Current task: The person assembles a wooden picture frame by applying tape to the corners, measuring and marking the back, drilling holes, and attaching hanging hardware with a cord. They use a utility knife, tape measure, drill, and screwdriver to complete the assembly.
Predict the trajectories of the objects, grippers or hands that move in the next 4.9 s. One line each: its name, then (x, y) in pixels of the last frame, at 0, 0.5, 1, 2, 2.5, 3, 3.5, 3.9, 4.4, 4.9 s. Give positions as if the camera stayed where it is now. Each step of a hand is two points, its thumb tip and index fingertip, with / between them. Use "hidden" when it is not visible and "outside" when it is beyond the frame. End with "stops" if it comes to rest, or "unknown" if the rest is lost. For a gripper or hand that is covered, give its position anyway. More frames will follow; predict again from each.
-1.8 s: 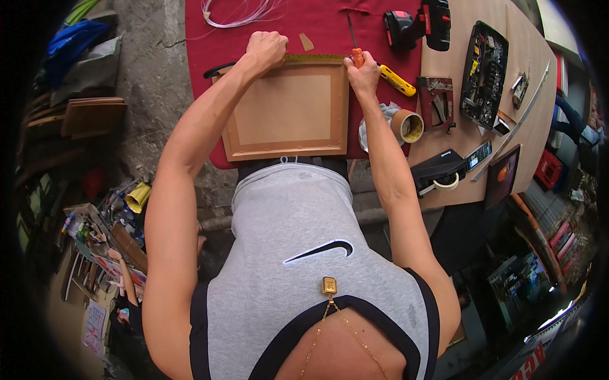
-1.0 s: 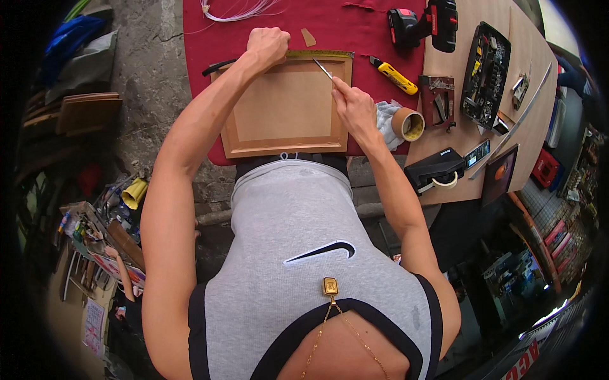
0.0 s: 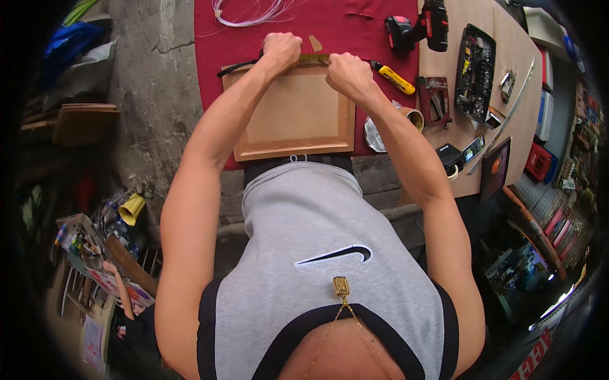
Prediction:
wooden picture frame: (293, 107) (293, 107) (293, 107) (301, 108) (297, 38) (293, 97) (302, 104) (408, 117) stops
yellow and black tape measure: (293, 60) (292, 61) (377, 109) (389, 116) stops
orange-handled screwdriver: (325, 62) (415, 134) (412, 127) (438, 115) stops
left hand: (290, 51)/(290, 49) (321, 65)/(315, 20) (390, 97)/(369, 79) (232, 134)/(211, 135) (203, 13)/(188, 20) (212, 123)/(202, 106) (231, 130)/(217, 117) (297, 126)/(287, 115) (479, 60)/(481, 55) (472, 44)/(475, 43)
right hand: (335, 69)/(336, 68) (407, 129)/(407, 128) (407, 130)/(414, 121) (347, 148)/(352, 131) (396, 19)/(401, 13) (361, 115)/(368, 113) (381, 137)/(387, 131) (471, 109)/(473, 105) (473, 97)/(470, 97) (479, 104)/(477, 103)

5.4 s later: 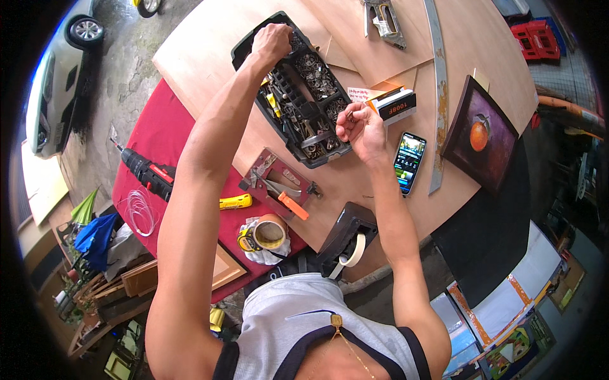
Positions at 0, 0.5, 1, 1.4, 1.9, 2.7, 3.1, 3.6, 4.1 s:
small metal ring hanger: hidden (354, 123) (352, 115) hidden hidden hidden (211, 259) (200, 278) (205, 286)
small metal ring hanger: hidden hidden hidden hidden hidden (220, 242) (217, 246) (214, 251) (211, 257)
left hand: (284, 43)/(288, 39) (288, 36)/(289, 36) (292, 32)/(295, 27) (280, 83)/(277, 82) (210, 251)/(210, 249) (213, 244)/(212, 239) (209, 262)/(210, 260) (202, 283)/(199, 279) (203, 291)/(198, 290)
right hand: (357, 112)/(348, 111) (358, 113)/(345, 103) (356, 114)/(351, 104) (335, 142)/(330, 134) (226, 247)/(223, 243) (227, 246)/(225, 241) (214, 253)/(215, 254) (201, 276)/(202, 278) (206, 280)/(210, 284)

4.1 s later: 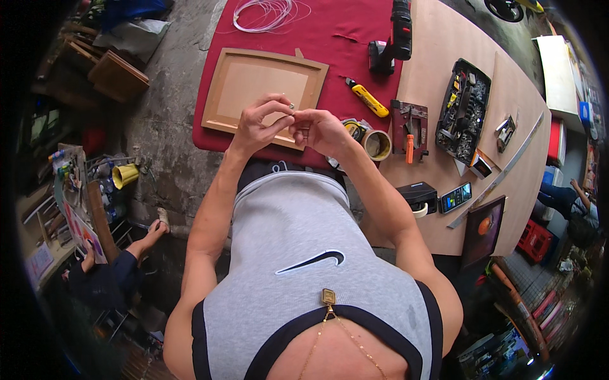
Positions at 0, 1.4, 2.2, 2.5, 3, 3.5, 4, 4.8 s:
black and red cordless drill: (394, 40) (308, 191) (280, 197) (278, 195) (280, 194) (278, 185) (275, 179) (276, 175)
small metal ring hanger: (293, 115) hidden hidden (273, 139) stops
left hand: (288, 116)/(289, 109) (272, 142)/(273, 140) (273, 142)/(274, 139) (275, 142)/(276, 138) stops
right hand: (300, 113)/(294, 120) (297, 207)/(309, 182) (273, 211)/(288, 186) (272, 212)/(286, 185) (273, 213)/(288, 184) (279, 200)/(288, 171) (268, 198)/(281, 175) (268, 194)/(282, 178)

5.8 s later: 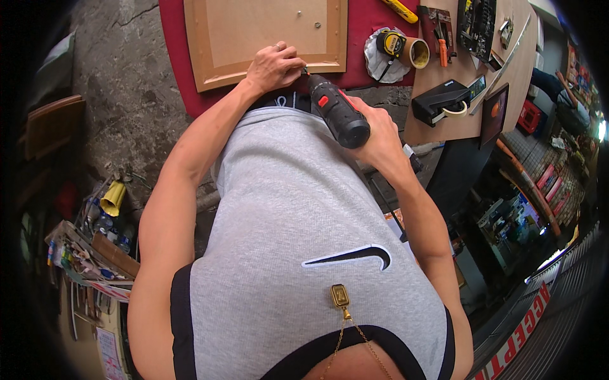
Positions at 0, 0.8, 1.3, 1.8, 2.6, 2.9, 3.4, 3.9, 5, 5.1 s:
black and red cordless drill: (341, 113) (340, 111) (343, 113) outside outside stops
small metal ring hanger: (317, 26) (317, 26) (317, 26) (317, 26) (302, 26) (279, 23) (276, 15) (279, 4) outside outside
left hand: (299, 70)/(304, 64) (301, 75)/(310, 61) (299, 75)/(308, 60) (312, 37)/(307, 25) (299, 28)/(297, 27) (271, 28)/(269, 25) (270, 22)/(268, 17) (272, 10)/(271, 7) outside outside
right hand: (347, 135)/(342, 99) (347, 126)/(348, 99) (352, 127)/(344, 96) outside outside (302, 16)/(297, 10) (304, 31)/(297, 28) (295, 7)/(293, 2) outside outside

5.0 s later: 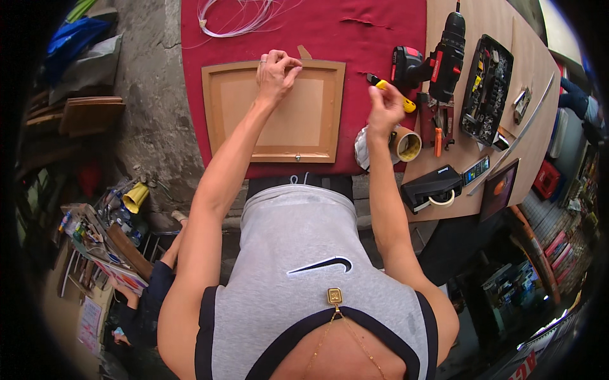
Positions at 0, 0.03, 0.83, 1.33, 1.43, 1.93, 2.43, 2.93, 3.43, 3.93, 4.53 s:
black and red cordless drill: (439, 62) (439, 62) (459, 57) (376, 108) (373, 106) (371, 96) (354, 74) (338, 74) (329, 69) (324, 68) (313, 70)
small metal ring hanger: (300, 65) (302, 64) (305, 58) (303, 59) (303, 58) (300, 57) (294, 56) (283, 59) (278, 60) stops
right hand: (367, 88)/(379, 84) (382, 88)/(396, 86) (434, 57)/(437, 60) (366, 139)/(370, 125) (364, 136)/(368, 126) (365, 128)/(371, 115) (374, 103)/(361, 72) (366, 100)/(349, 71) (363, 95)/(347, 68) (359, 91)/(343, 67) (355, 84)/(336, 60)

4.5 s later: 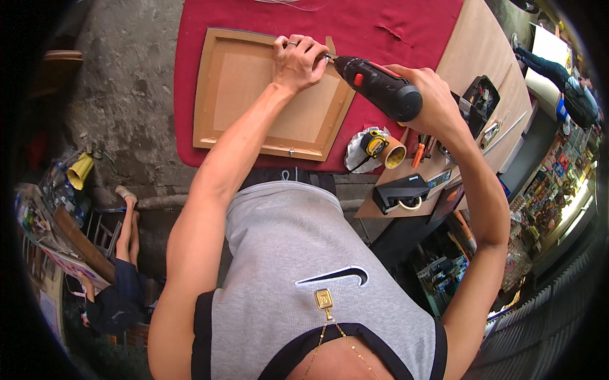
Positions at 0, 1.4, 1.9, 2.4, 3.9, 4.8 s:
black and red cordless drill: (381, 88) (463, 73) (463, 78) stops
coil of clear cord: hidden outside (357, 47) (343, 334) (377, 375) (363, 291)
small metal ring hanger: (327, 57) (349, 149) (349, 149) (349, 149) (349, 149) hidden
left hand: (324, 59)/(325, 52) outside unknown
right hand: (395, 105)/(382, 74) (424, 66)/(436, 63) (352, 82)/(386, 39) (370, 223)/(359, 196) (397, 316)/(435, 283) (469, 319)/(482, 309)

